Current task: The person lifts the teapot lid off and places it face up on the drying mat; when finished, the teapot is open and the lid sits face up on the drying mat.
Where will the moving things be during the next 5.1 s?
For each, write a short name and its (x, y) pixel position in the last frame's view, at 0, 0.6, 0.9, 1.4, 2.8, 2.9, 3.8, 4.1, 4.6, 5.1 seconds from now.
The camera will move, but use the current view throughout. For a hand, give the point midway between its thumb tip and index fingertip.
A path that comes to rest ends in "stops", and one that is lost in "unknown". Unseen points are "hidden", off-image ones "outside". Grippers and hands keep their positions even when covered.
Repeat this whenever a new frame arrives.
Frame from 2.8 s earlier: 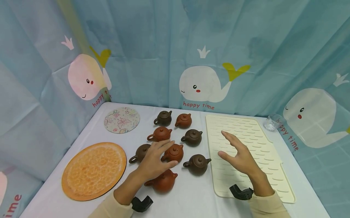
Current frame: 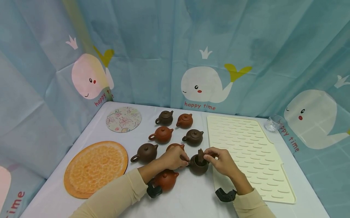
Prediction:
dark brown teapot lid: (201, 156) (204, 154) (204, 155) (207, 156) (246, 162) (249, 164) (273, 180) (274, 184) stops
right hand: (201, 157) (205, 153) (204, 154) (204, 157) (244, 165) (247, 166) (270, 180) (270, 183) (270, 187) (271, 186)

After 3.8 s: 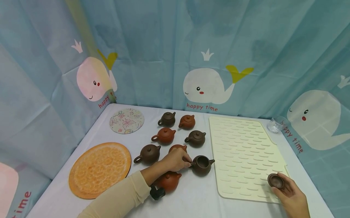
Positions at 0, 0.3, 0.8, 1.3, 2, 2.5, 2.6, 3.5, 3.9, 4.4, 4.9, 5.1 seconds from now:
left hand: (188, 166) (188, 165) (188, 166) (187, 165) (182, 156) (164, 151) (161, 153) (148, 170) (148, 174) (149, 177) (151, 182) (151, 182)
right hand: (273, 181) (273, 184) (274, 188) (275, 187) (283, 179) (276, 172) (273, 171) (222, 167) (195, 166) (174, 168) (163, 175) (162, 177)

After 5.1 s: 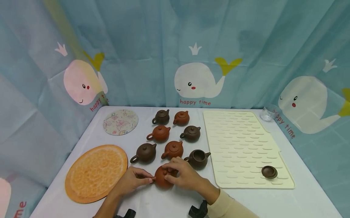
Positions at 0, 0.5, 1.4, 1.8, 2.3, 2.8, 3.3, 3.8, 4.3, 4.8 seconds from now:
large red clay teapot lid: (164, 173) (164, 173) (165, 166) (168, 162) (174, 155) (191, 152) (210, 154) (229, 157) (243, 164) (247, 168)
right hand: (160, 174) (158, 175) (166, 168) (166, 159) (173, 154) (186, 153) (206, 157) (226, 160) (240, 165) (244, 169)

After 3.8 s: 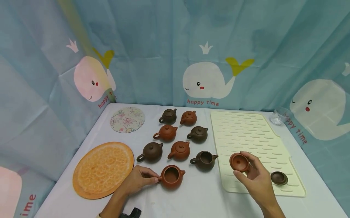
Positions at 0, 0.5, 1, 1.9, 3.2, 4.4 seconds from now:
large red clay teapot lid: (239, 162) (253, 169) (257, 173) (254, 177) stops
left hand: (155, 181) (154, 181) (155, 181) (155, 181) (150, 166) (165, 150)
right hand: (235, 164) (249, 170) (253, 174) (252, 179) (257, 171) (217, 139)

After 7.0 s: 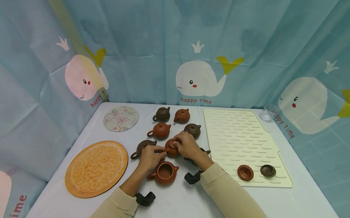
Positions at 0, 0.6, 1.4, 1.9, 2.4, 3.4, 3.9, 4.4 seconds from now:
small red clay teapot lid: (173, 144) (172, 141) (181, 137) (195, 136) (216, 138) (250, 142) (257, 150) (259, 155)
right hand: (169, 143) (171, 141) (177, 134) (190, 137) (211, 139) (245, 143) (253, 150) (255, 157)

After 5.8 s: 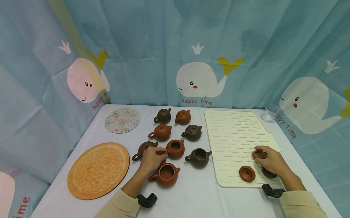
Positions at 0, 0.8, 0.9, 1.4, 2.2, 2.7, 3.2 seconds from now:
left hand: (163, 154) (163, 153) (162, 152) (148, 141) (129, 148) (131, 152) (133, 155)
right hand: (254, 155) (253, 153) (254, 151) (255, 141) (243, 138) (226, 139) (203, 134)

